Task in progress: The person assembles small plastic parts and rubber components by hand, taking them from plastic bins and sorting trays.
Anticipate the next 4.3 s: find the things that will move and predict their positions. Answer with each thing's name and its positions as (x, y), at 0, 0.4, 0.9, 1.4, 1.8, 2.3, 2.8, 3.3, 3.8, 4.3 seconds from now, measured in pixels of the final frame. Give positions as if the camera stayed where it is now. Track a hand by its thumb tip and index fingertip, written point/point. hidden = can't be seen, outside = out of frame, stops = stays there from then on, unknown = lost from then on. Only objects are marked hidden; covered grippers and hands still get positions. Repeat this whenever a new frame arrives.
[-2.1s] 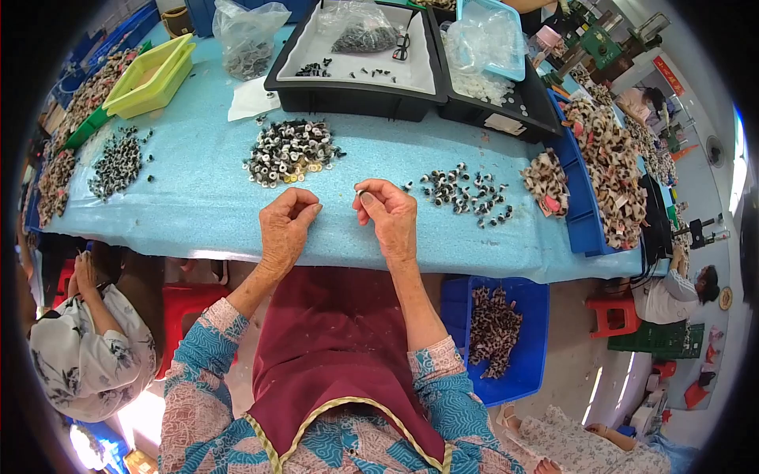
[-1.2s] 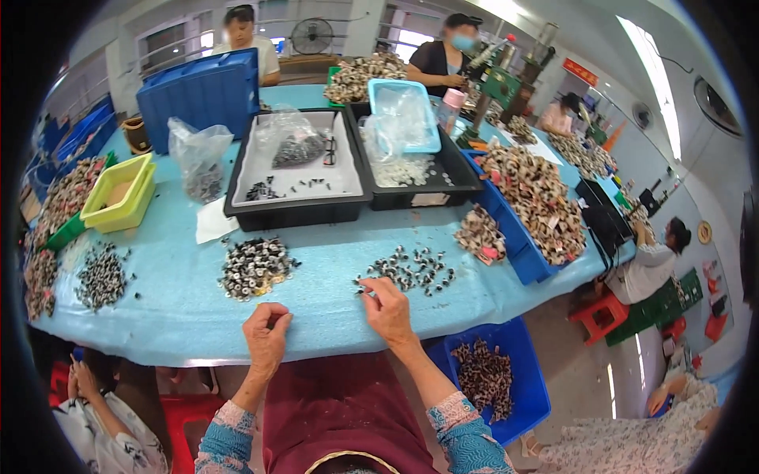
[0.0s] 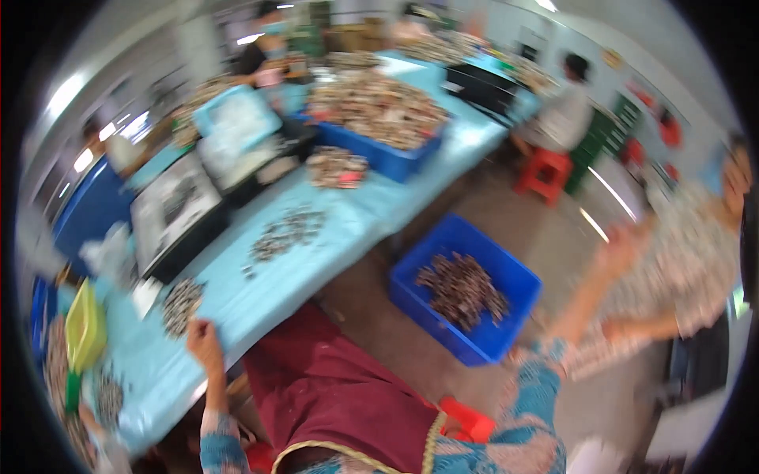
black plastic pin: hidden hidden hidden hidden hidden hidden hidden (214, 283) (217, 291) (224, 313)
small yellow washer: hidden hidden hidden hidden hidden hidden hidden hidden (200, 329) (219, 319)
left hand: (208, 323)/(207, 326) (218, 320)/(214, 323) (217, 321)/(214, 323) (220, 322)/(216, 324) (218, 324)/(215, 326) (215, 330)/(213, 332) (245, 350)/(238, 347) (210, 365)/(204, 364) (204, 335)/(199, 333) (217, 321)/(217, 321)
right hand: (615, 222)/(637, 215) (241, 137)/(264, 93) (476, 153)/(493, 127) (198, 95)/(187, 74) (233, 235)/(201, 214) (244, 298)/(192, 270) (237, 294)/(231, 295) (217, 283)/(215, 277) (220, 289)/(216, 288) (227, 315)/(223, 312)

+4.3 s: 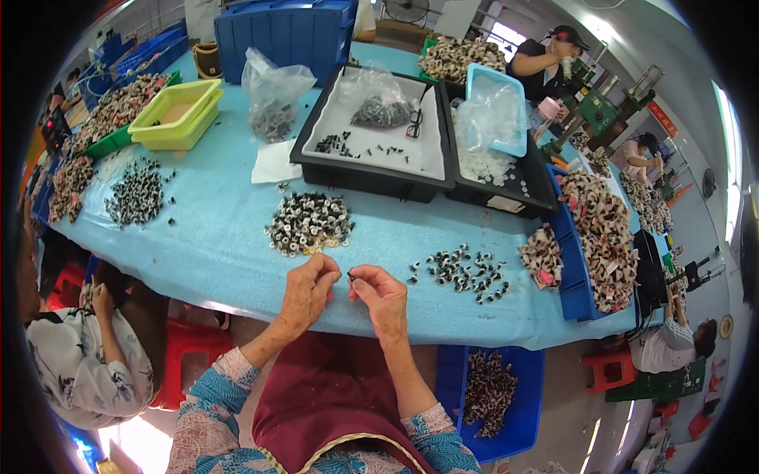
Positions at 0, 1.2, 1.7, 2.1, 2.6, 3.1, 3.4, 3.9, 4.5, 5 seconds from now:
black plastic pin: (351, 276) (345, 282) (348, 281) (350, 292) (350, 285) (349, 285) (348, 265) (346, 258) (344, 273) (357, 263)
small yellow washer: (339, 275) (341, 278) (344, 279) (348, 292) (351, 287) (350, 287) (350, 266) hidden hidden hidden
black and white eye socket: hidden hidden hidden hidden hidden (305, 229) (325, 245) (341, 255) (342, 273) (357, 263)
left hand: (335, 275)/(334, 274) (336, 272)/(340, 276) (337, 272)/(341, 276) (343, 286)/(343, 290) (289, 252)/(285, 248) (304, 236)/(302, 226) (317, 244)/(330, 239) (335, 251)/(346, 251) (339, 267)/(339, 275) (319, 279)/(317, 282)
right hand: (353, 282)/(351, 274) (350, 283)/(349, 277) (350, 285)/(349, 276) (350, 294)/(346, 283) (353, 289)/(353, 281) (352, 289)/(352, 281) (352, 269)/(352, 261) (352, 259)/(352, 251) (349, 277)/(344, 266) (360, 265)/(356, 260)

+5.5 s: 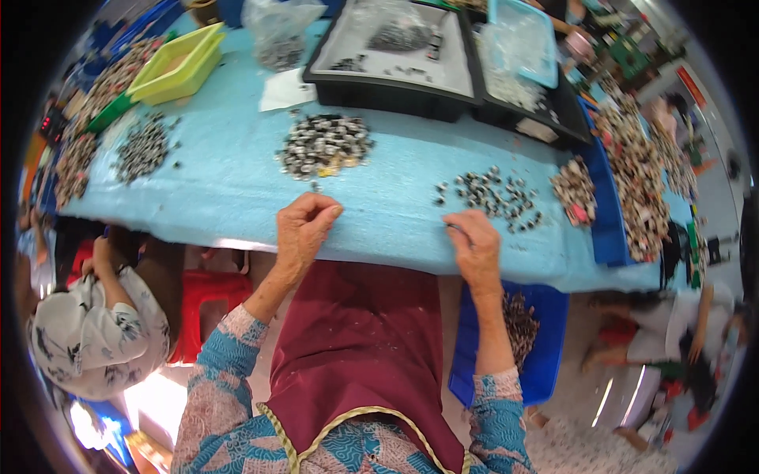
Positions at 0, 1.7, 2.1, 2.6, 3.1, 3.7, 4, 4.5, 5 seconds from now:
black plastic pin: hidden (384, 149) (382, 147) (390, 158) (378, 184) (365, 186) stops
small yellow washer: hidden hidden hidden hidden (330, 174) (362, 184) stops
left hand: (335, 207)/(333, 210) (372, 180)/(372, 163) (335, 185)/(332, 176) (324, 191)/(326, 183) (324, 180)/(324, 174) (358, 175)/(362, 181) (357, 179)/(362, 179) (360, 180)/(364, 182) (360, 180)/(366, 185)
right hand: (455, 229)/(452, 220) (381, 176)/(378, 168) (402, 148)/(395, 139) (398, 164)/(397, 162) (384, 187)/(383, 183) (371, 192)/(370, 186) stops

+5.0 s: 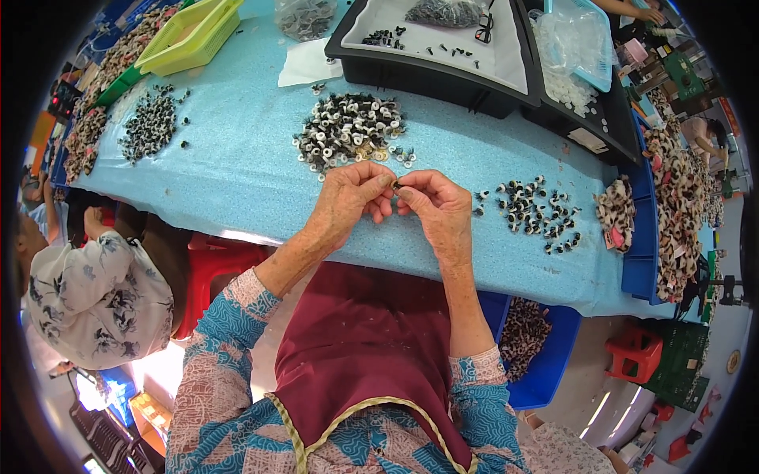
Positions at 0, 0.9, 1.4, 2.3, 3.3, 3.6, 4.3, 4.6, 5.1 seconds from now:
black plastic pin: (396, 186) (398, 186) (398, 194) (425, 186) (395, 193) (412, 190) (373, 228) (466, 234) hidden
small yellow washer: (394, 184) (394, 182) (399, 193) (426, 187) hidden hidden hidden hidden hidden
black and white eye socket: hidden hidden hidden (381, 176) (392, 190) (414, 188) (372, 226) (465, 231) hidden
left hand: (388, 176)/(394, 181) (385, 170)/(386, 169) (396, 189)/(397, 192) (377, 177)/(384, 171) (388, 183)/(390, 174) (334, 195)/(330, 173) (325, 174)/(316, 144) (359, 170)/(351, 142) (364, 185)/(364, 179)
right hand: (403, 189)/(401, 182) (406, 190)/(403, 180) (402, 198)/(401, 184) (426, 190)/(432, 181) (396, 199)/(398, 179) (411, 194)/(408, 184) (378, 232)/(375, 222) (470, 236)/(471, 226) (430, 157)/(430, 150)

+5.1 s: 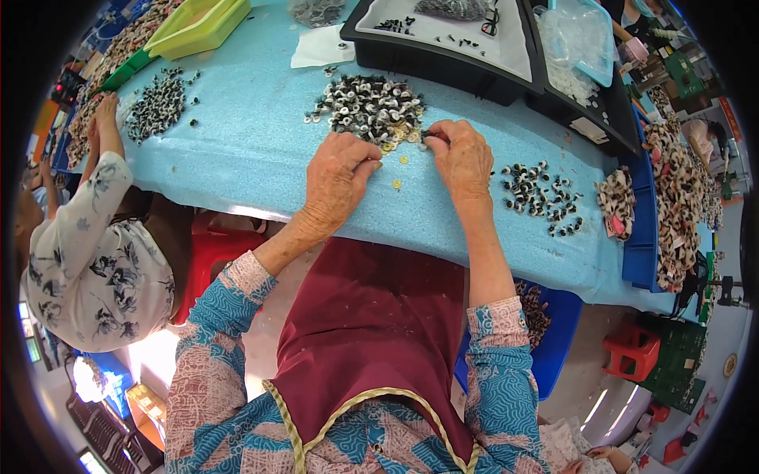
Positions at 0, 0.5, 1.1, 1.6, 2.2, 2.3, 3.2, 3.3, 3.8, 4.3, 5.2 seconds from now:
handful of black plastic pins: hidden hidden hidden hidden (400, 41) (386, 38) (469, 27) (483, 40) (444, 115) (427, 126) (432, 125)
left hand: (372, 163)/(373, 156) (394, 184)/(392, 177) (365, 167)/(368, 156) (364, 172)/(363, 163) (370, 181)/(367, 172) (371, 182)/(369, 173) (411, 170)/(425, 158) (433, 155)/(450, 144) (403, 153)/(417, 143) (401, 150)/(411, 144) (354, 179)/(356, 172)
right hand: (436, 139)/(435, 133) (446, 132)/(440, 122) (447, 123)/(435, 120) (494, 44)/(489, 43) (405, 53)/(398, 38) (391, 51)/(377, 41) (449, 10)/(446, 18) (462, 18)/(455, 27) (425, 115)/(432, 114) (427, 116)/(426, 105) (432, 163)/(432, 153)

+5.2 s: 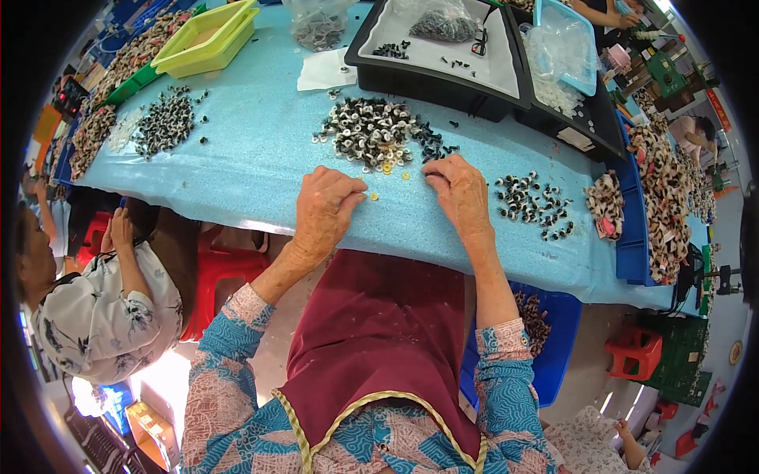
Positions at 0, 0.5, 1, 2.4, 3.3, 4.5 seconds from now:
black plastic pin: (427, 174) (413, 196) (408, 202) (410, 212) (411, 207) (412, 203)
small yellow washer: (374, 197) (382, 191) (404, 197) (412, 214) (410, 207) hidden
black and white eye socket: hidden hidden hidden (364, 170) (401, 201) (410, 203)
left hand: (360, 196)/(361, 189) (379, 196)/(378, 188) (399, 192)/(399, 184) (362, 175)/(356, 171) (401, 206)/(395, 195) (400, 197)/(394, 193)
right hand: (431, 180)/(430, 170) (417, 204)/(415, 193) (410, 208)/(410, 199) (411, 218)/(415, 212) (415, 212)/(417, 193) (413, 209)/(414, 185)

